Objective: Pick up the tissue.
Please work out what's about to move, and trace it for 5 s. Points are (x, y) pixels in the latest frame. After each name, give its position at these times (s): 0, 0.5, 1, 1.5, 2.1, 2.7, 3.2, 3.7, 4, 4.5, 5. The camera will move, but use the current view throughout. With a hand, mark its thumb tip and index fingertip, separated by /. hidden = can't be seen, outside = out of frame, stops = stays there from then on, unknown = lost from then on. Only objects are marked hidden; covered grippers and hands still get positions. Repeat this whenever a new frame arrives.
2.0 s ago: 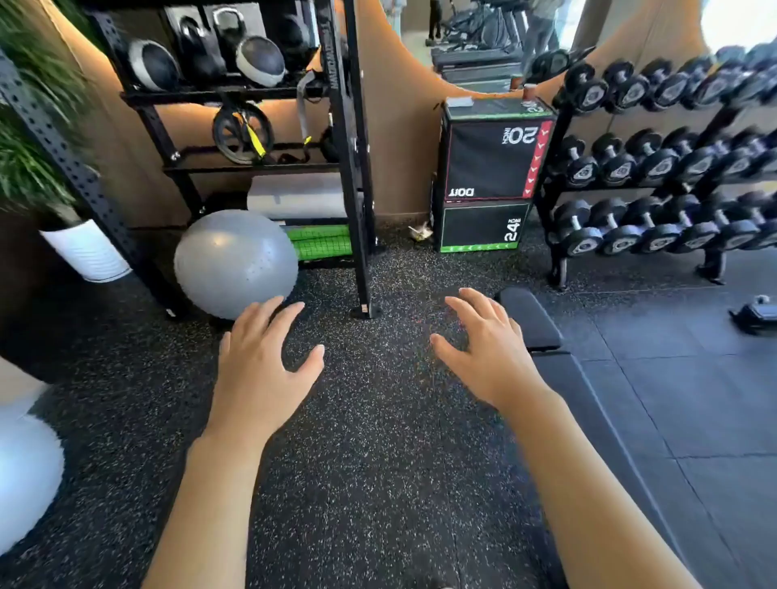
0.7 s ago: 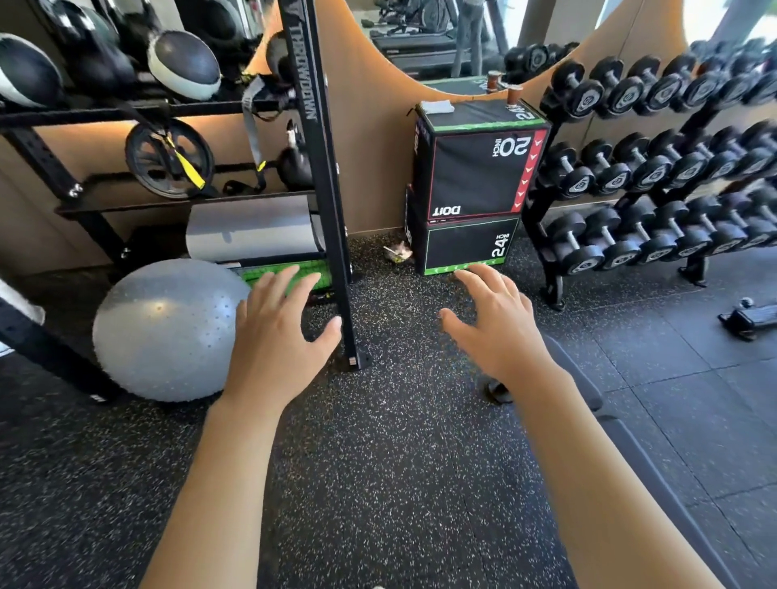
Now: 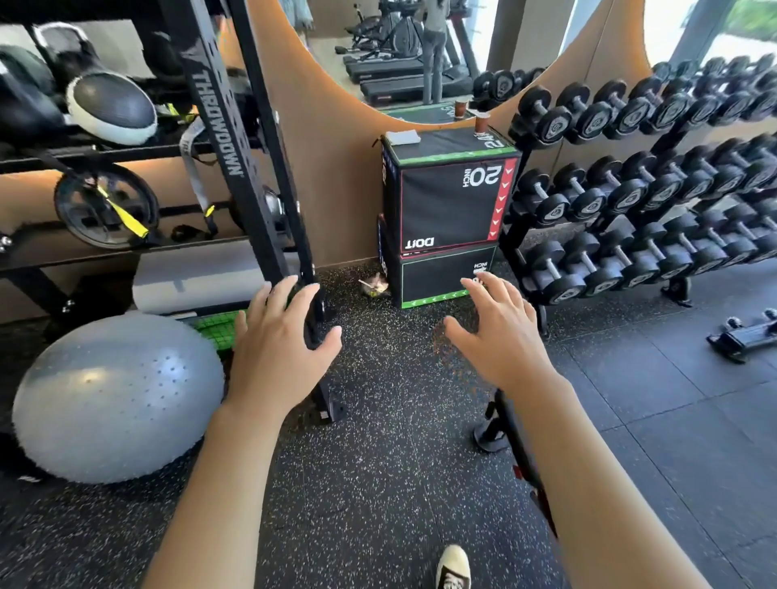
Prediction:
left hand: (336, 326)/(314, 286) (449, 243)/(428, 213) (485, 205)/(471, 180) (423, 161)/(412, 142) (403, 127)/(393, 111) (441, 103)/(431, 91) (442, 107)/(433, 98) (419, 96)/(411, 89) (403, 95)/(396, 90) (397, 115)/(391, 113) (400, 136)/(393, 134)
right hand: (448, 317)/(465, 280) (533, 245)/(546, 218) (561, 218)/(578, 196) (485, 167)/(500, 148) (461, 133)/(473, 118) (491, 110)/(499, 102) (486, 112)/(491, 105) (455, 99)/(461, 92) (431, 98)/(436, 91) (413, 118)/(413, 115) (408, 141)/(406, 140)

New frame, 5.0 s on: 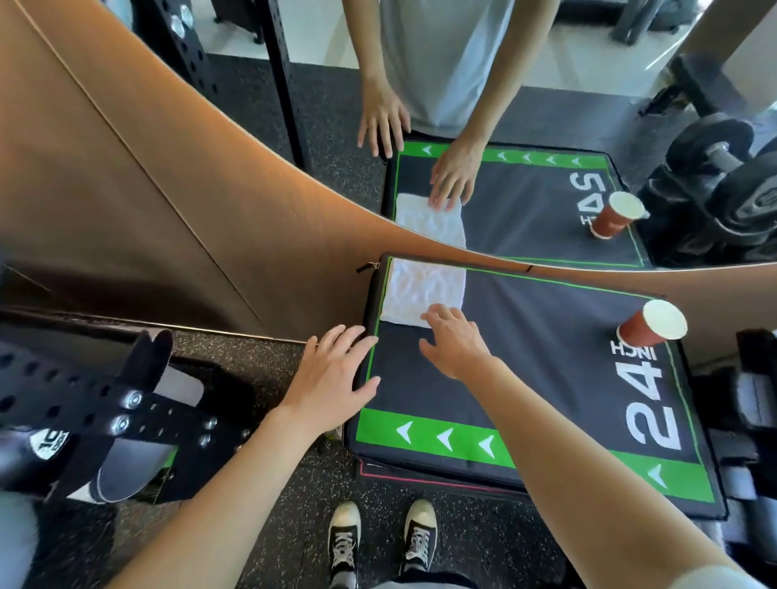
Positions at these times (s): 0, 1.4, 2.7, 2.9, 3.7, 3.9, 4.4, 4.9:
white tissue: (422, 291) (447, 376) (453, 416) (446, 418) (547, 415) (549, 446) outside outside
left hand: (376, 376)/(372, 338) (410, 431)/(413, 394) (416, 447)/(425, 408) (415, 445)/(424, 408) (509, 420)/(525, 384) (500, 444)/(522, 406) outside outside
right hand: (421, 340)/(425, 317) (440, 404)/(441, 361) (442, 438)/(461, 412) (444, 437)/(461, 422) (548, 429)/(565, 439) (545, 463)/(562, 480) outside outside

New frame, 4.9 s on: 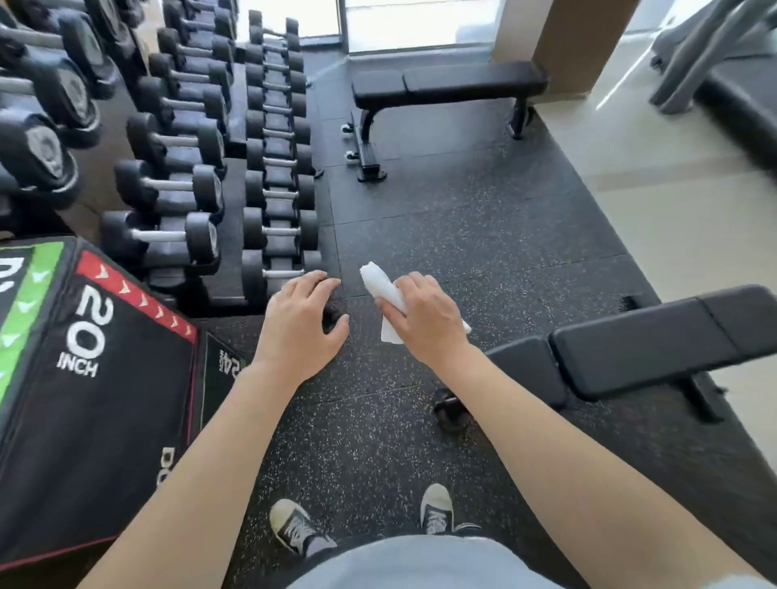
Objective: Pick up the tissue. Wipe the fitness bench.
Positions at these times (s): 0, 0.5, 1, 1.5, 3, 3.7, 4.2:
white tissue: (385, 293) (508, 302) (558, 314) (622, 314) (495, 363) (469, 393) (466, 383)
left hand: (345, 317)/(333, 281) (467, 315)/(458, 280) (511, 317)/(506, 286) (582, 321)/(567, 292) (467, 386)/(458, 370) (451, 388)/(452, 379) (451, 386)/(451, 376)
right hand: (382, 298)/(401, 298) (506, 305)/(518, 309) (556, 317)/(569, 323) (622, 315)/(631, 320) (496, 368)/(494, 360) (470, 401)/(468, 396) (468, 389)/(465, 379)

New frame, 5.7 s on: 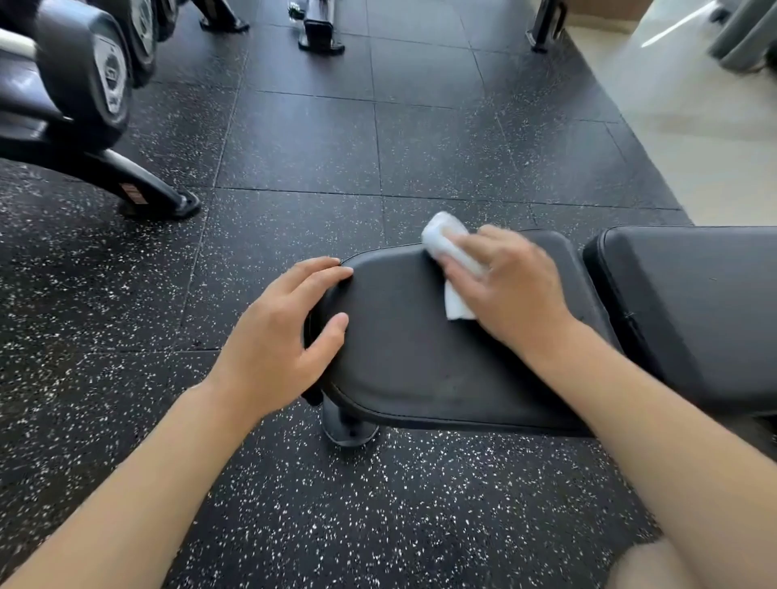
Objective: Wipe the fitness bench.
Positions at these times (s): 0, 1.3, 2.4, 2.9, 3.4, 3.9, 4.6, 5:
white tissue: (453, 253) (595, 327) (552, 228) (533, 227) (457, 278) (385, 300) (424, 327) (362, 349)
left hand: (341, 315)/(348, 274) (419, 336)/(437, 303) (392, 315)/(404, 289) (389, 314)/(394, 295) (368, 312)/(370, 300) (350, 316)/(348, 296) (337, 307)/(344, 289) (320, 300)/(338, 283)
right hand: (444, 252)/(444, 239) (595, 324)/(594, 314) (552, 208)/(558, 238) (529, 216)/(531, 228) (449, 286)/(448, 274) (377, 316)/(375, 290) (430, 344)/(418, 324) (376, 358)/(360, 331)

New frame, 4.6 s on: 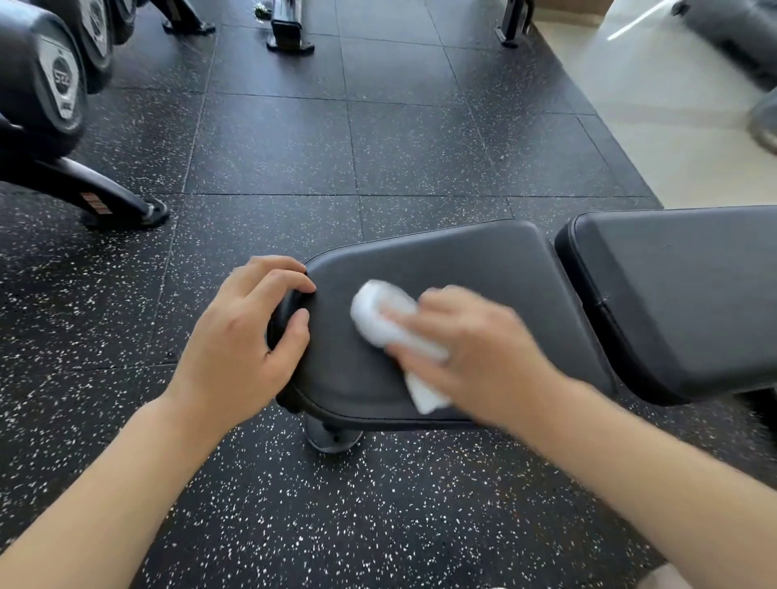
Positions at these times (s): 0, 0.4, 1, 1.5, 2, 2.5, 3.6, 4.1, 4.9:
white tissue: (391, 325) (327, 352) (301, 348) (515, 260) (378, 302) (399, 333) (404, 239) (514, 217) (438, 273)
left hand: (300, 310)/(308, 291) (282, 303)/(301, 285) (251, 313)/(278, 301) (319, 321)/(332, 288) (309, 308)/(328, 273) (363, 322)/(372, 289) (361, 307)/(371, 274) (353, 308)/(367, 278) (358, 305)/(338, 256)
right hand: (397, 343)/(385, 322) (341, 360)/(325, 333) (300, 368)/(300, 355) (511, 268)/(515, 263) (381, 321)/(376, 308) (400, 356)/(394, 336) (401, 252)/(407, 239) (511, 211)/(528, 236) (440, 300)/(438, 261)

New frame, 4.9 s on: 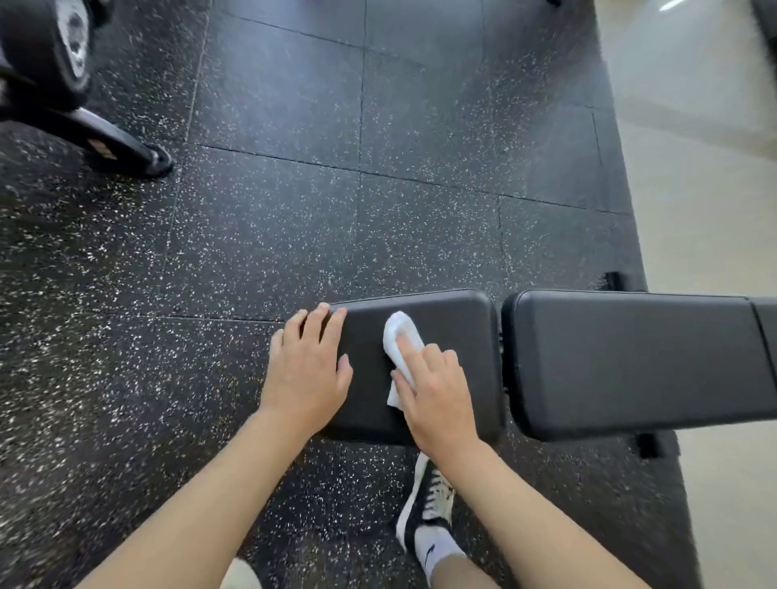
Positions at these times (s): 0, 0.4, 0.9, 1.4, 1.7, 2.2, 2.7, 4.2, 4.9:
white tissue: (402, 346) (471, 283) (397, 284) (398, 282) (400, 286) (371, 293) (318, 300) (481, 351) (498, 318)
left hand: (343, 358)/(333, 313) (376, 311)/(369, 299) (375, 311)/(365, 306) (373, 315)/(363, 308) (374, 314)/(365, 305) (332, 334)/(308, 314) (310, 387)/(271, 370) (443, 290)/(421, 307) (452, 304)/(441, 291)
right hand: (399, 369)/(405, 334) (486, 277)/(468, 277) (393, 285)/(409, 295) (397, 284)/(413, 292) (394, 282)/(415, 295) (364, 280)/(385, 301) (312, 295)/(335, 308) (476, 364)/(479, 339) (501, 320)/(501, 317)

